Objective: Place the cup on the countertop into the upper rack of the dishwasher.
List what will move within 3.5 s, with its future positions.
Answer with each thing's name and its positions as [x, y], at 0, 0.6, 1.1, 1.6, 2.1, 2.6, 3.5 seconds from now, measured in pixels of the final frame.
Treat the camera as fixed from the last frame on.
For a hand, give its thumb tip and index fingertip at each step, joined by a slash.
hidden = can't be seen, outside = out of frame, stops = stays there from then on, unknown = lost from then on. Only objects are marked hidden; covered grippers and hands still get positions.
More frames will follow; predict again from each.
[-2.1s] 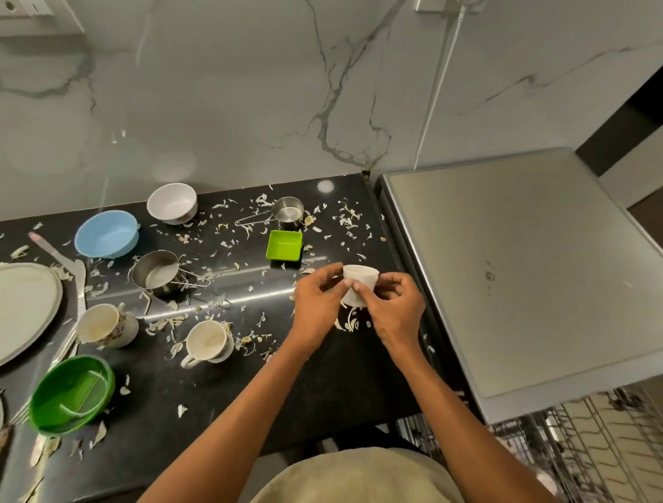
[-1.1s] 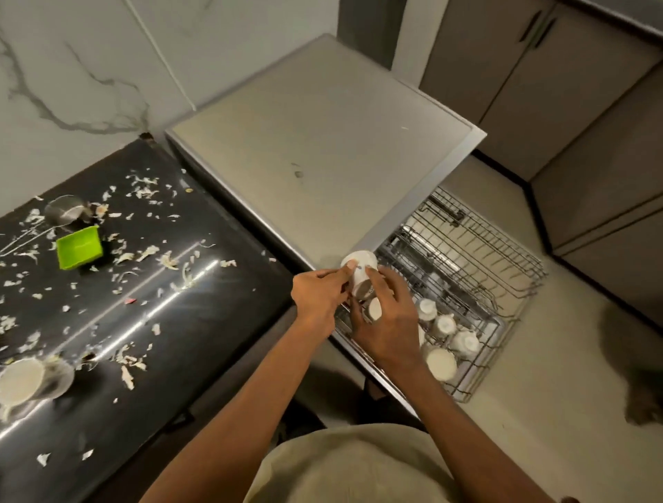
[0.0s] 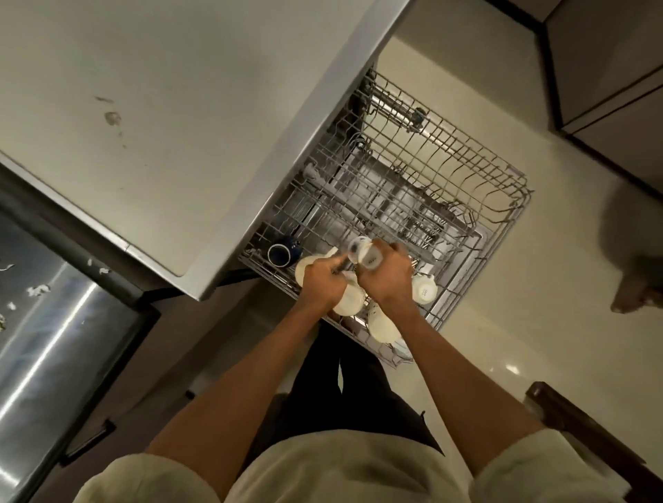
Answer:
small white cup: [366, 252] [349, 238] [347, 239] [348, 238] [348, 237] [347, 237] hidden
left hand: [342, 277]/[346, 256] [332, 283]/[333, 250] [330, 283]/[330, 251] [330, 280]/[331, 249] [331, 282]/[330, 250] [331, 281]/[330, 250] [294, 275]/[292, 233]
right hand: [357, 268]/[376, 240] [338, 248]/[353, 228] [336, 251]/[351, 228] [340, 252]/[356, 228] [348, 254]/[353, 232] [354, 259]/[357, 235] [314, 270]/[317, 232]

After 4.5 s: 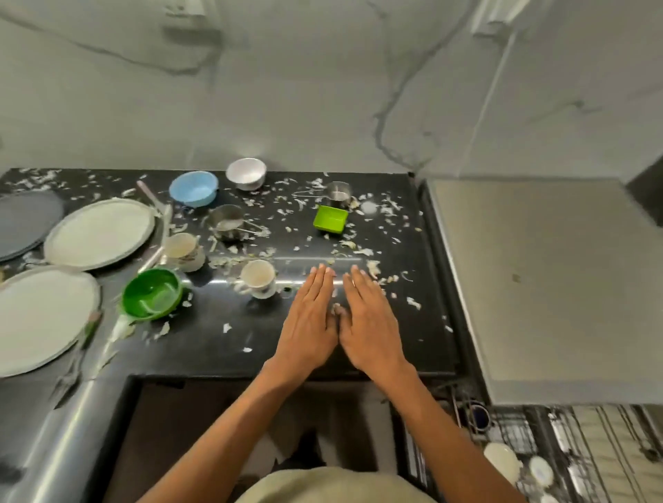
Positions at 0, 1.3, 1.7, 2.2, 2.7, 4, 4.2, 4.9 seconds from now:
white cup with blue print: [258, 278] [263, 270] [327, 294] [458, 367] [624, 484] [558, 439] [551, 438] [539, 436]
left hand: [326, 309]/[322, 267] [249, 280]/[248, 275] [309, 283]/[310, 284] [440, 357]/[451, 336] [575, 487]/[600, 460] [563, 444]/[578, 446] [555, 439]/[568, 446] [531, 433]/[533, 427]
right hand: [339, 305]/[344, 271] [258, 284]/[275, 257] [323, 323]/[338, 289] [452, 375]/[478, 361] [608, 476]/[628, 490] [552, 451]/[549, 442] [548, 452]/[540, 443] [538, 445]/[536, 442]

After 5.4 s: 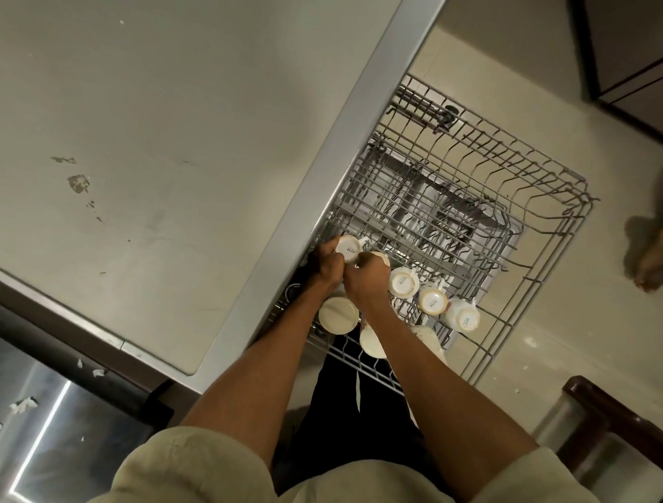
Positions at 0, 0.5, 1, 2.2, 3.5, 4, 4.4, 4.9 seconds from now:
left hand: [344, 258]/[353, 247] [337, 267]/[338, 250] [338, 268]/[338, 246] [354, 304]/[357, 263] outside outside outside outside
right hand: [349, 266]/[349, 264] [334, 282]/[337, 253] [331, 278]/[335, 248] [365, 305]/[365, 257] outside outside outside outside

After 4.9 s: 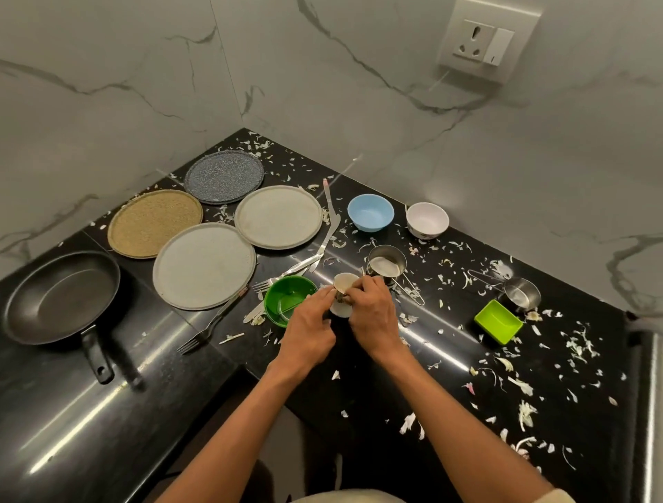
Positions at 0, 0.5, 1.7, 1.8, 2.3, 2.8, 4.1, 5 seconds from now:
white cup with floral pattern: [345, 294] [378, 354] outside outside outside outside outside outside
left hand: [323, 323]/[335, 287] [377, 392]/[376, 338] outside outside outside outside outside outside
right hand: [350, 298]/[351, 301] [401, 351]/[396, 352] outside outside outside outside outside outside

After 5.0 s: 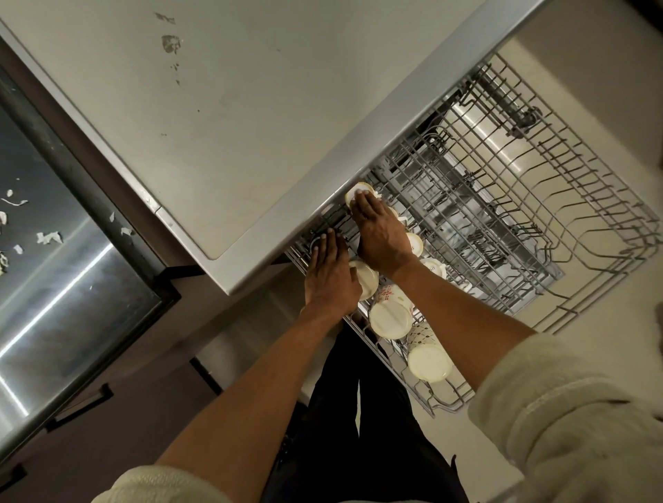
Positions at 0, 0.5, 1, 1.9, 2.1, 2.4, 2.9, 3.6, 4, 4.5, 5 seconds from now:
white cup with floral pattern: [360, 196] [358, 196] [358, 196] [358, 196] [358, 196] [347, 198] [352, 201] [356, 197] stops
left hand: [351, 265]/[337, 229] [351, 264]/[336, 229] [352, 272]/[338, 235] [341, 292]/[330, 248] [339, 271]/[333, 230] [343, 249]/[340, 210] [349, 228]/[350, 207] [354, 228]/[355, 204] [357, 232]/[359, 210] [358, 232]/[357, 209] [358, 215]/[356, 194]
right hand: [357, 232]/[355, 198] [366, 246]/[359, 207] [369, 270]/[371, 227] [361, 257]/[364, 218] [364, 227]/[358, 195] [356, 197]/[355, 185] [356, 209]/[346, 173] [352, 216]/[346, 176] [356, 213]/[352, 183] [360, 211]/[357, 184] [361, 198]/[361, 189]

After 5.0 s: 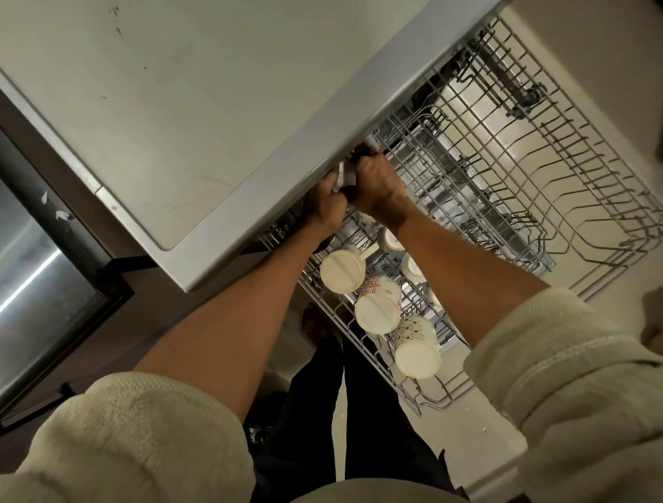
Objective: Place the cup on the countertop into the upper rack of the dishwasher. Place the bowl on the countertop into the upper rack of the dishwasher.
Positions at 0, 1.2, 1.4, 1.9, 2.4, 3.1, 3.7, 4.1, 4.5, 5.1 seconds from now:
left hand: [344, 200]/[343, 177] [342, 198]/[338, 167] [343, 204]/[344, 181] [337, 219]/[333, 173] [331, 225]/[336, 176] [306, 301]/[296, 241] outside outside outside outside
right hand: [348, 182]/[348, 171] [348, 188]/[355, 166] [347, 191]/[350, 161] [344, 181]/[347, 167] [358, 207]/[351, 181] [311, 313]/[312, 249] [20, 487]/outside outside outside outside

